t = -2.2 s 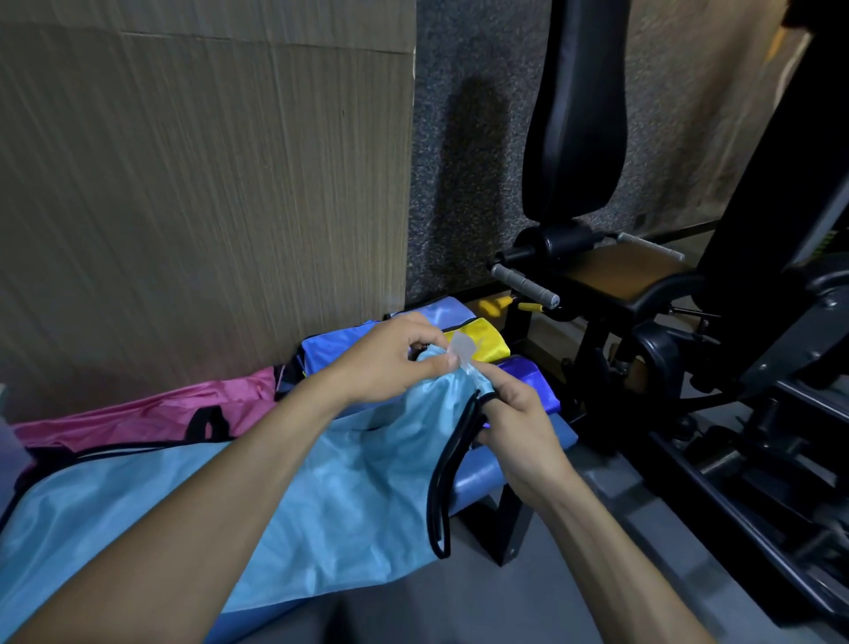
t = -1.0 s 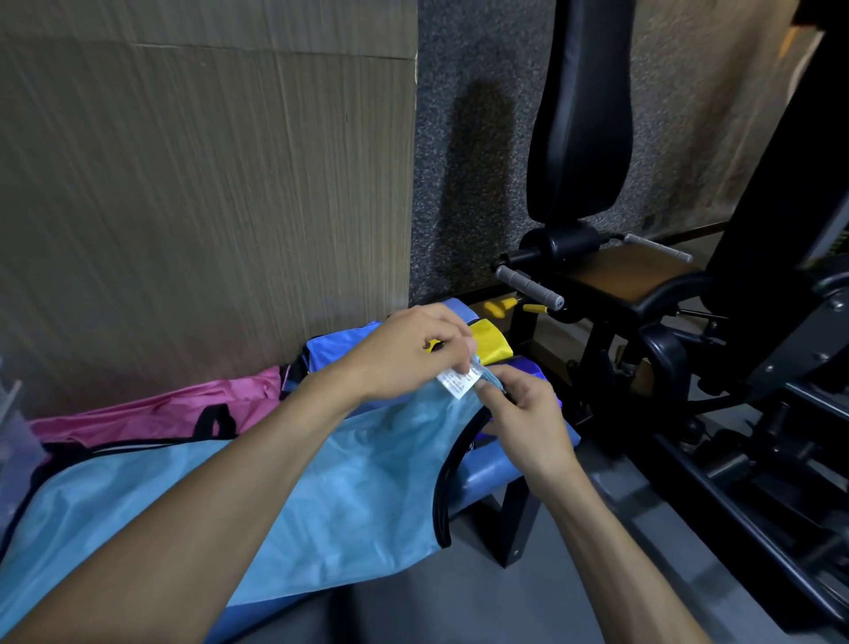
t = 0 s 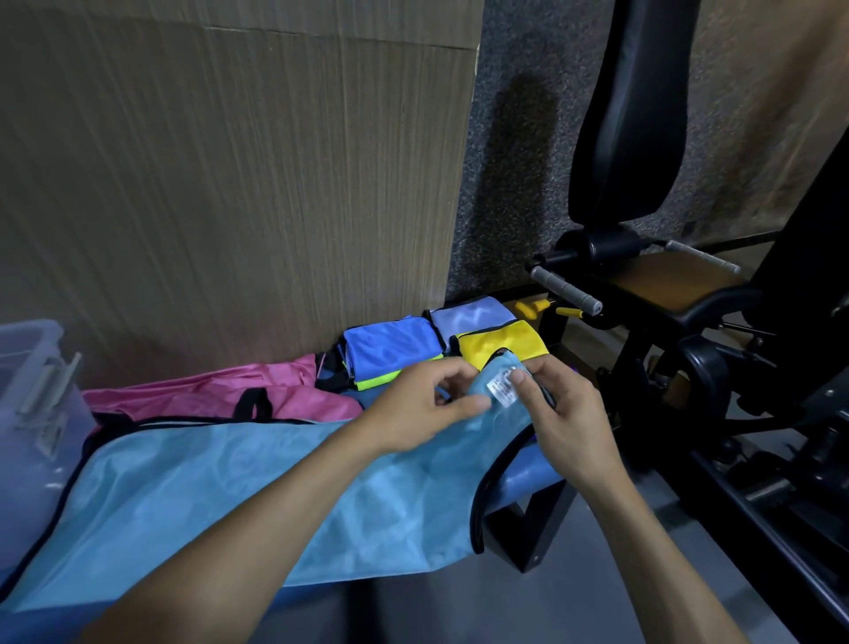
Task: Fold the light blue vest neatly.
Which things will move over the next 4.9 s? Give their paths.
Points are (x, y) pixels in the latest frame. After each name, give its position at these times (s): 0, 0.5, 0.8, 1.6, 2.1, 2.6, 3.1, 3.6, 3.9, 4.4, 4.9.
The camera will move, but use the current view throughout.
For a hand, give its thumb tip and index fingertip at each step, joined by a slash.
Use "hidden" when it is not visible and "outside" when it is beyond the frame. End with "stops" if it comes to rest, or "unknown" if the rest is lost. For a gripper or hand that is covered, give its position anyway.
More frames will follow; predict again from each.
light blue vest: (299, 491) (320, 491) (315, 490) (321, 498) (300, 479) (310, 489) (322, 497) (358, 482) (318, 498) (250, 515) (263, 514)
left hand: (489, 401)/(476, 399) (486, 376)/(466, 369) (476, 399)/(459, 395) (426, 447)/(407, 439) (424, 416)/(424, 416) (379, 427)/(356, 425) (380, 419)/(375, 400) (396, 476)/(405, 425) (251, 440)/(256, 448) (128, 406)/(154, 445) (176, 456)/(132, 492)
right hand: (514, 370)/(511, 386) (516, 371)/(512, 387) (523, 367)/(516, 381) (546, 378)/(536, 383) (551, 382)/(540, 398) (552, 377)/(551, 401) (554, 380)/(549, 396) (574, 339)/(568, 342) (405, 321)/(408, 332) (197, 445)/(187, 464) (221, 461)/(217, 458)

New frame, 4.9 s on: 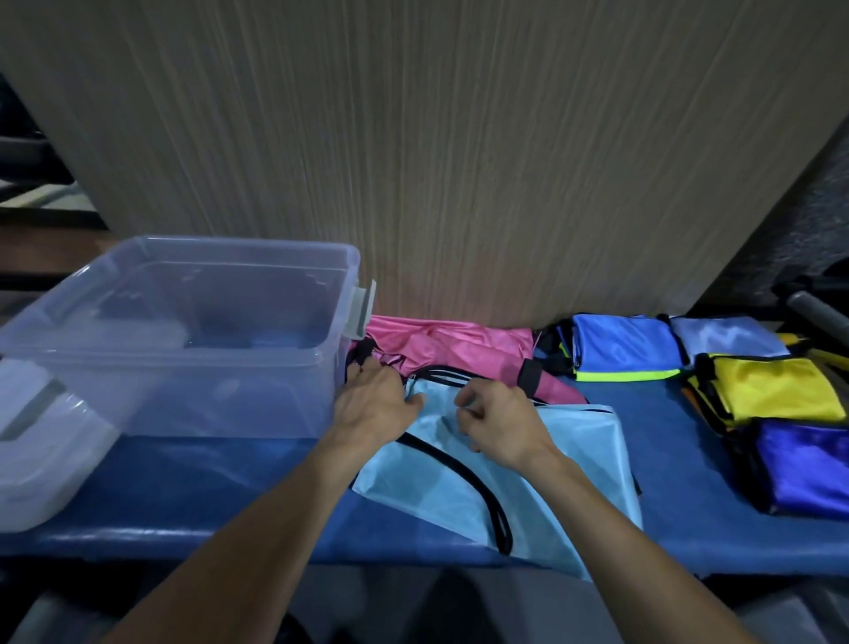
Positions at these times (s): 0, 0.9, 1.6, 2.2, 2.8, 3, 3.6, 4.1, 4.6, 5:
light blue vest: (494, 475) (500, 469) (504, 463) (498, 466) (504, 464) (539, 470) (464, 450) (460, 430) (465, 446) (475, 438)
left hand: (422, 392)/(391, 412) (409, 384)/(411, 392) (415, 375)/(414, 345) (546, 482)/(533, 407) (558, 494)/(554, 422) (591, 501)/(582, 426) (473, 351)/(480, 388) (438, 372)/(431, 393) (436, 402)/(427, 382) (455, 535)/(477, 474)
right hand: (463, 412)/(457, 406) (574, 420)/(574, 401) (600, 417)/(625, 412) (586, 432)/(611, 457) (599, 435)/(609, 464) (637, 423)/(645, 439) (451, 380)/(472, 366) (457, 527)/(465, 477) (491, 539)/(484, 506) (490, 543)/(478, 501)

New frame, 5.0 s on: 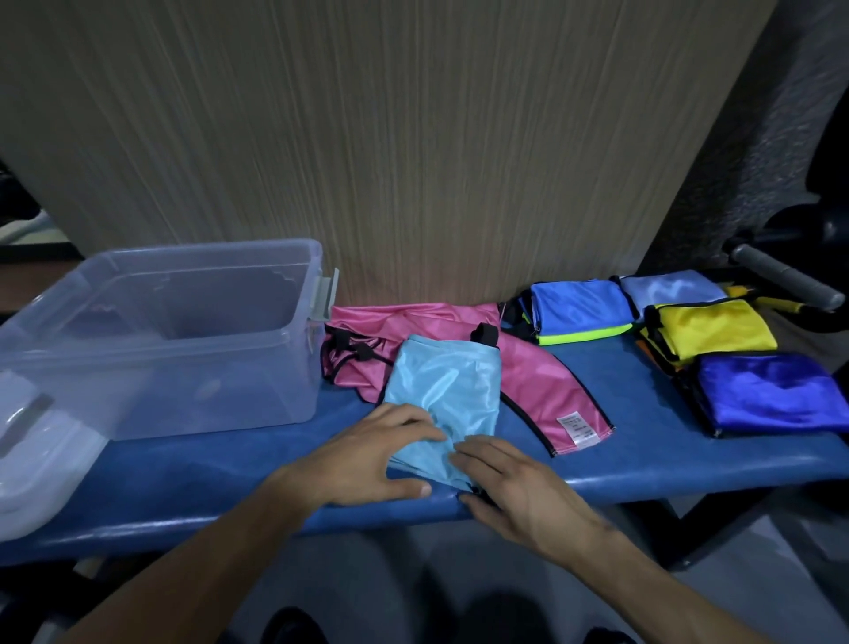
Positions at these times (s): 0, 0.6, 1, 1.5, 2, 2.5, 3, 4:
light blue vest: (444, 401) (441, 388) (482, 392) (456, 406) stops
left hand: (432, 488)/(449, 433) (401, 446)/(423, 408) (411, 306)/(426, 309) (418, 349)/(422, 359) (456, 468)/(458, 446) (443, 430)/(447, 429) (398, 434)/(416, 433) (469, 476)/(476, 457)
right hand: (466, 493)/(453, 458) (475, 411)/(464, 397) (542, 272)/(545, 302) (491, 390)/(494, 356) (506, 461)/(512, 450) (464, 442)/(478, 436) (490, 454)/(489, 442) (499, 440)/(514, 461)

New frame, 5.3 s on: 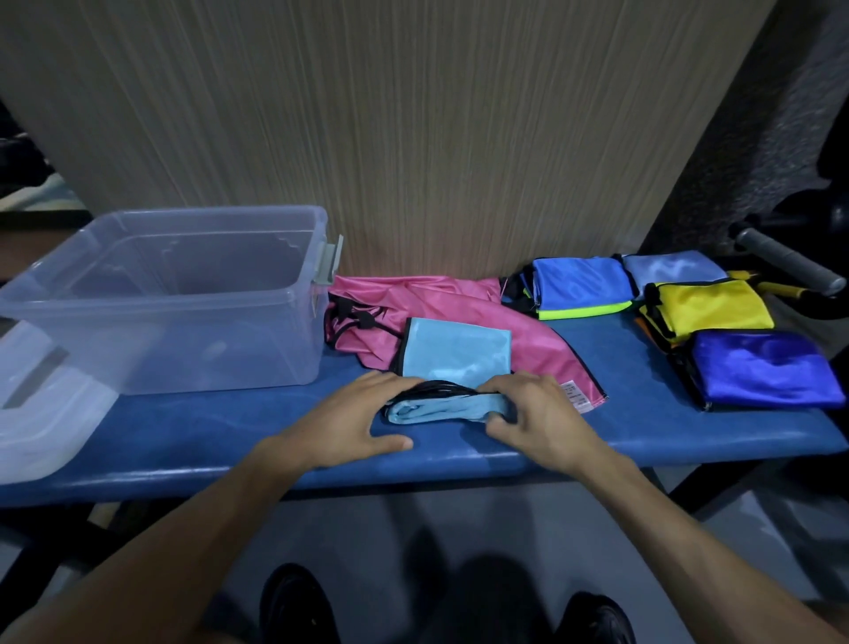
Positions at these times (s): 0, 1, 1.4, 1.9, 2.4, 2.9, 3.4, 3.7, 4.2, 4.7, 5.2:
light blue vest: (454, 374) (475, 358) (464, 355) (462, 353) (455, 350) (451, 351) (482, 342) (485, 342) (500, 302) (622, 291) (637, 281)
left hand: (413, 439)/(423, 377) (436, 345)/(425, 367) (430, 342)/(429, 355) (439, 348)/(440, 351) (441, 338)/(438, 338) (406, 359)/(397, 370) (461, 374)/(468, 342) (459, 372)/(461, 339) (461, 323)/(466, 294) (566, 310)/(567, 300) (587, 305)/(585, 309)
right hand: (494, 421)/(479, 403) (500, 354)/(504, 371) (496, 354)/(504, 358) (493, 350)/(496, 359) (490, 339)/(502, 351) (492, 339)/(503, 353) (519, 343)/(528, 371) (493, 347)/(496, 371) (485, 320)/(509, 327) (607, 295)/(622, 306) (599, 339)/(602, 303)

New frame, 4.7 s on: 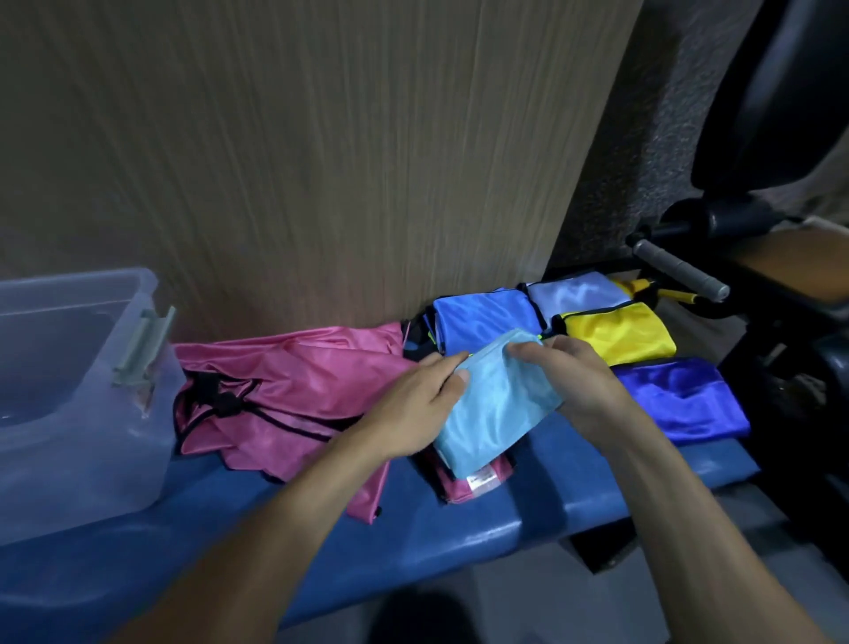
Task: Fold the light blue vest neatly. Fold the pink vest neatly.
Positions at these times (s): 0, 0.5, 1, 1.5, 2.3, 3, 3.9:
light blue vest: (494, 401) (522, 358) (515, 360) (501, 415) stops
pink vest: (318, 392) (318, 392) (339, 387) (338, 413) (284, 428) (110, 573) (179, 566)
left hand: (464, 370)/(467, 352) (493, 349)/(492, 352) (432, 434)/(449, 396) (343, 425)/(348, 424) (239, 453)/(249, 450) outside (195, 302)/(231, 292)
right hand: (506, 348)/(524, 356) (506, 392)/(507, 347) (478, 416)/(475, 361) (477, 411)/(476, 365) (430, 453)/(408, 457) outside/(144, 7) (97, 377)/(207, 254)

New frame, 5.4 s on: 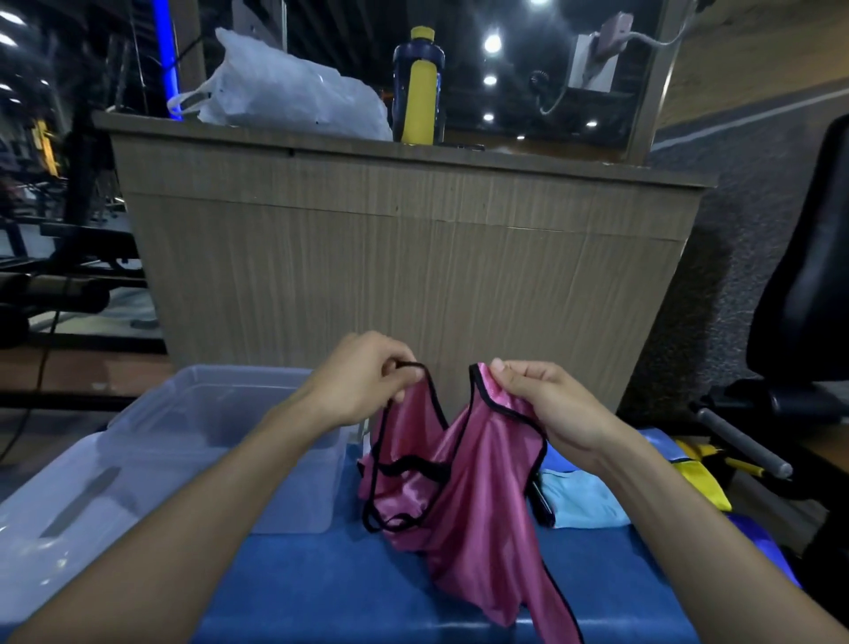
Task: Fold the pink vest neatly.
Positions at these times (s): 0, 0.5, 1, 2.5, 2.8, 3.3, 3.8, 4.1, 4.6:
pink vest: (464, 498) (467, 511) (460, 521) (466, 541) (469, 529) (428, 457) (454, 483) (437, 489) (459, 533)
left hand: (415, 369)/(413, 382) (438, 372)/(435, 366) (419, 372)/(450, 386) (419, 408)/(441, 410) (440, 377)/(437, 391) (356, 220)/(367, 227) (350, 330)/(356, 327) (391, 273)/(396, 283) (508, 317)/(479, 336)
right hand: (488, 362)/(480, 404) (457, 391)/(475, 394) (474, 381)/(474, 399) (461, 431)/(482, 453) (472, 401)/(499, 436) (540, 406)/(545, 416) (554, 359)/(553, 363) (544, 424)/(538, 419) (508, 458)/(511, 481)

